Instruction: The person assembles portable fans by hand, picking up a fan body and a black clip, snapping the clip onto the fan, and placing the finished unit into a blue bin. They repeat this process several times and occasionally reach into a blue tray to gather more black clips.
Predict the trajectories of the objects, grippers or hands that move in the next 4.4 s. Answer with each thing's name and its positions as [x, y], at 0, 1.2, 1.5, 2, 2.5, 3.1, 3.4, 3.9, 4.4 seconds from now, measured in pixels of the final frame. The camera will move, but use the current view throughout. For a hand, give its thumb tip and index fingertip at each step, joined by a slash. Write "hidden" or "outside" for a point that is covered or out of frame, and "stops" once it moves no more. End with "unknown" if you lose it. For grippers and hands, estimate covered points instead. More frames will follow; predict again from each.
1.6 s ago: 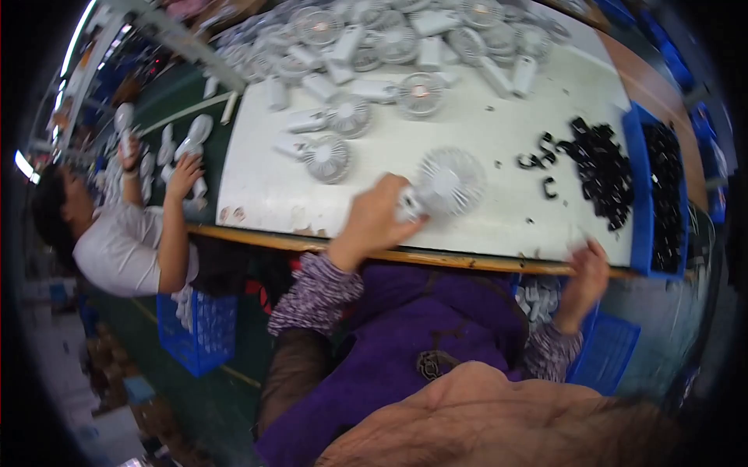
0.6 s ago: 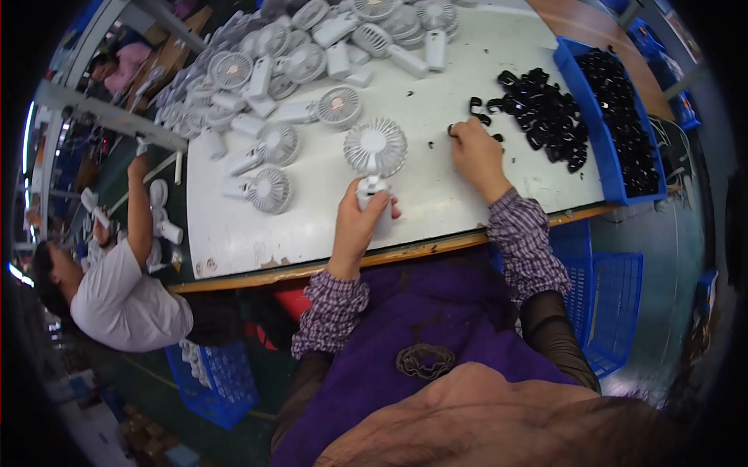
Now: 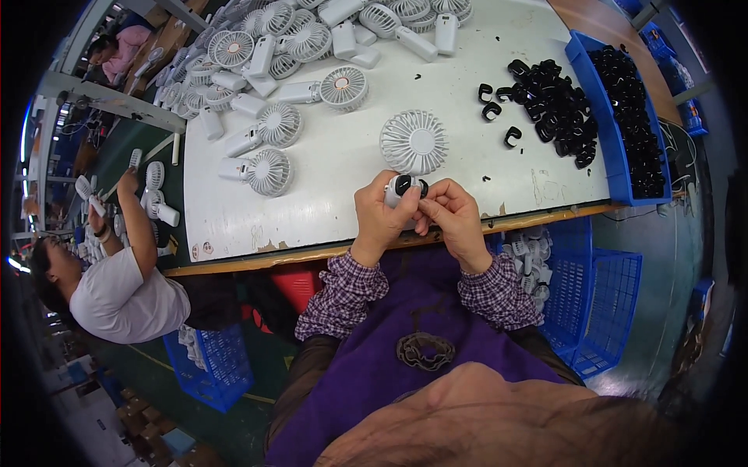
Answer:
white handheld fan: [409, 162] [432, 178] [502, 211] hidden hidden hidden hidden hidden hidden
white handheld fan: [268, 131] [268, 131] [268, 131] [268, 128] [331, 146] [443, 196] [414, 174] [432, 158] [425, 167]
black plastic clip: [410, 184] [434, 192] hidden hidden hidden hidden hidden hidden hidden
black plastic clip: [512, 137] [512, 137] [512, 137] [512, 137] [512, 137] [512, 137] [487, 152] [433, 186] [416, 190]
left hand: [415, 186]/[406, 188] [418, 211]/[449, 223] [464, 224]/[480, 236] [255, 144]/[248, 124] [331, 175]/[312, 152] [447, 215]/[432, 220] [418, 196]/[416, 199] [441, 196]/[429, 183] [422, 187]/[423, 192]
right hand: [424, 201]/[425, 201] [445, 190]/[421, 169] [515, 229]/[492, 182] [531, 275]/[530, 272] [551, 243]/[539, 247] [468, 172]/[461, 160] [501, 124]/[514, 133] [453, 199]/[453, 195] [469, 188]/[464, 174]

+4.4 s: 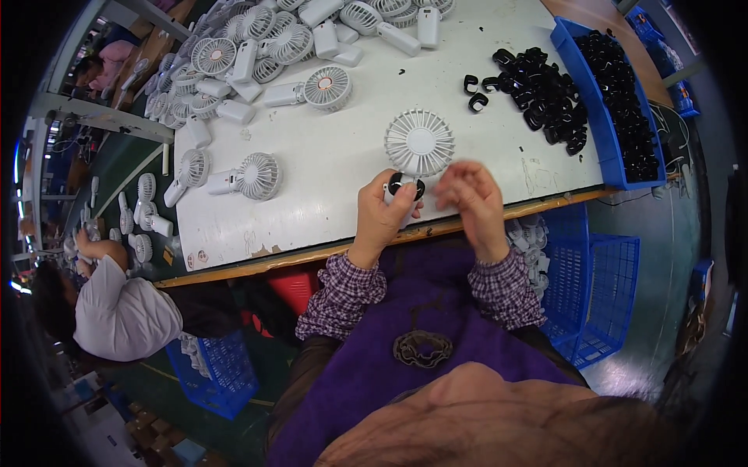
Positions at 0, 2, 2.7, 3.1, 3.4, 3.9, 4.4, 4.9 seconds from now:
white handheld fan: [414, 162] [509, 220] hidden hidden hidden hidden hidden hidden
white handheld fan: [248, 177] [248, 177] [271, 166] [451, 186] [431, 184] [365, 146] [412, 136] [418, 155]
black plastic clip: [477, 103] [477, 103] [477, 103] [477, 103] [477, 103] [466, 130] [452, 167] [414, 180]
left hand: [412, 183]/[413, 187] [455, 240]/[463, 239] [264, 189]/[253, 170] [434, 208]/[430, 183] [435, 203]/[410, 196] [372, 167]/[378, 164] [421, 173]/[416, 159] [422, 182]/[411, 180]
right hand: [459, 182]/[454, 168] [521, 231]/[502, 187] [518, 250]/[516, 249] [462, 187]/[472, 143] [435, 161]/[437, 139] [485, 108]/[491, 110] [463, 177]/[467, 172] [428, 198]/[435, 201]

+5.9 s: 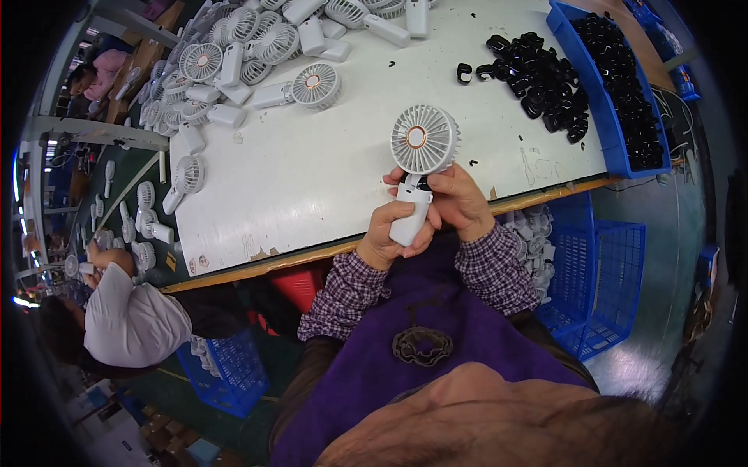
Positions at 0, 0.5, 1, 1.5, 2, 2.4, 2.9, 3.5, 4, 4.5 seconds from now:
white handheld fan: [417, 170] [568, 239] [514, 256] hidden hidden hidden hidden hidden hidden hidden
handful of black plastic clips: hidden hidden hidden hidden [587, 40] [601, 73] [608, 72] [625, 57] [491, 72] [461, 99]
left hand: [406, 204]/[437, 222] [355, 131]/[356, 124] [344, 106]/[345, 87] [533, 28]/[517, 0] [589, 36]/[566, 17] [596, 56]/[576, 33] [616, 67]/[601, 52] [627, 48]/[609, 38] [486, 60]/[466, 55] [453, 101]/[428, 81]
right hand: [431, 178]/[405, 153] [576, 258]/[554, 221] [505, 277]/[511, 268] [642, 136]/[645, 125] [594, 50]/[599, 44] [612, 123]/[627, 89] [604, 84]/[624, 76] [628, 68]/[641, 55] [495, 96]/[511, 53] [478, 117]/[489, 82]

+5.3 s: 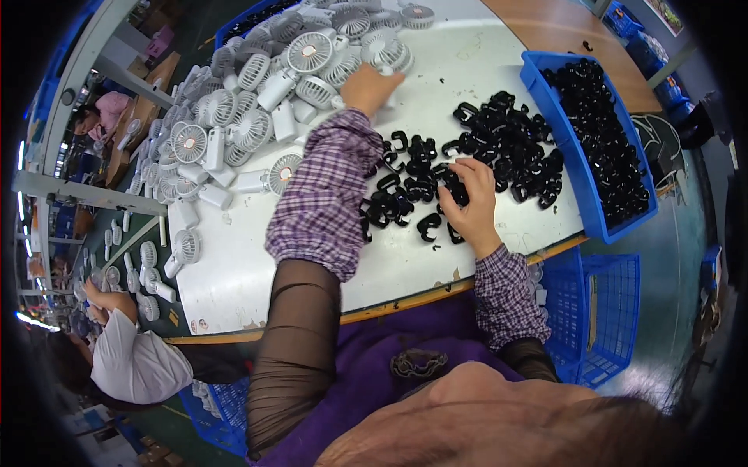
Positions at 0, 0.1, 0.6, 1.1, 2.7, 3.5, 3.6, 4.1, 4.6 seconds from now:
white handheld fan: [381, 63] [377, 66] [381, 252] [321, 309] [368, 284] hidden hidden hidden hidden
white handheld fan: [270, 177] [270, 177] [270, 177] [270, 177] [270, 177] [283, 178] [282, 182] [384, 309] [358, 292]
black plastic clip: hidden [345, 247] [345, 247] [345, 247] [378, 289] hidden hidden hidden hidden
left hand: [399, 81]/[370, 76] [388, 85]/[359, 73] [390, 275]/[371, 245] [311, 309]/[326, 316] [361, 317]/[393, 324] [269, 186]/[269, 164] [275, 203]/[268, 184] [388, 337]/[389, 320] [361, 305]/[361, 309]
right hand: [446, 191]/[456, 170] [448, 188]/[457, 167] [383, 236]/[387, 205] [378, 273]/[370, 259] [384, 290]/[363, 266] [519, 309]/[517, 312] [517, 306]/[515, 308] [388, 305]/[383, 265] [415, 244]/[426, 245]

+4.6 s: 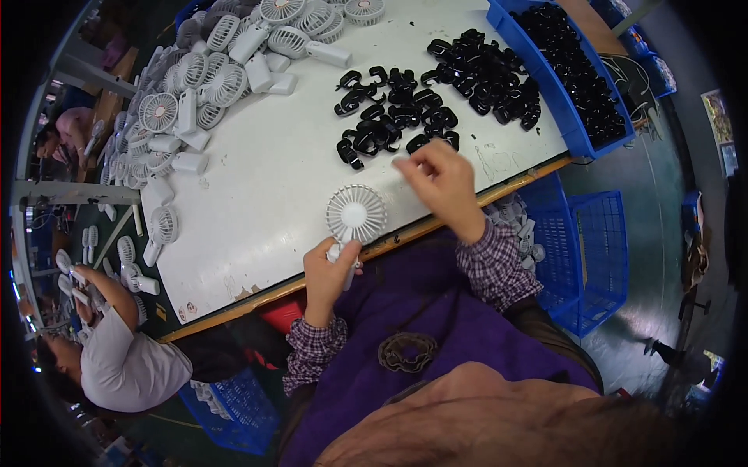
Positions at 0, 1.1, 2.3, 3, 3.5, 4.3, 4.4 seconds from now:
white handheld fan: [352, 229] [351, 191] [472, 226] hidden hidden hidden hidden
white handheld fan: [160, 232] [160, 232] [160, 232] [179, 237] [386, 213] [291, 224] [275, 218]
left hand: [357, 245]/[356, 251] [367, 217]/[359, 216] [395, 247]/[407, 238] [184, 256]/[172, 244] [391, 233]/[369, 204] [291, 244]/[302, 243] [284, 237]/[292, 233]
right hand: [406, 165]/[417, 166] [379, 232]/[377, 236] [489, 235]/[467, 186] [485, 211]/[483, 211] [428, 190]/[414, 146] [397, 197]/[396, 193] [371, 180]/[374, 174]

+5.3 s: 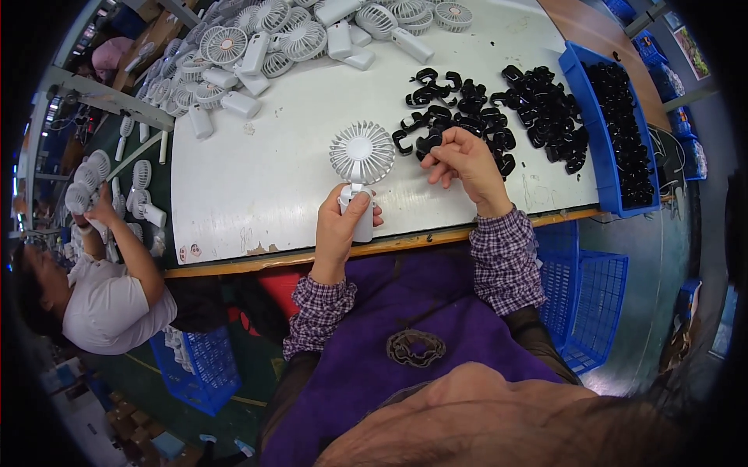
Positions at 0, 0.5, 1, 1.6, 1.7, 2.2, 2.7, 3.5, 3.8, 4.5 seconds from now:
white handheld fan: [359, 175] [383, 164] [394, 180] [436, 181] [439, 182] [586, 267] hidden hidden hidden hidden
white handheld fan: hidden hidden hidden [239, 188] [239, 188] [239, 188] [231, 198] [409, 233] [381, 214] [408, 161]
black plastic clip: [428, 146] [396, 192] [388, 206] [430, 198] [431, 199] hidden hidden hidden hidden hidden
black plastic clip: hidden [478, 162] [478, 162] [478, 162] [478, 162] [478, 162] [478, 162] [478, 162] [478, 162] [410, 190]
left hand: [362, 191]/[368, 190] [402, 201]/[389, 190] [388, 197]/[397, 207] [415, 222]/[442, 230] [416, 223]/[444, 235] [364, 205]/[372, 208] [217, 198]/[221, 173] [407, 255]/[394, 242] [377, 226]/[379, 228] [408, 200]/[406, 188]
right hand: [435, 146]/[438, 145] [409, 206]/[408, 205] [444, 194]/[440, 174] [445, 192]/[426, 162] [444, 198]/[422, 169] [591, 279]/[577, 262] [512, 260]/[507, 263] [403, 225]/[403, 193] [456, 179]/[465, 168] [425, 204]/[424, 205]

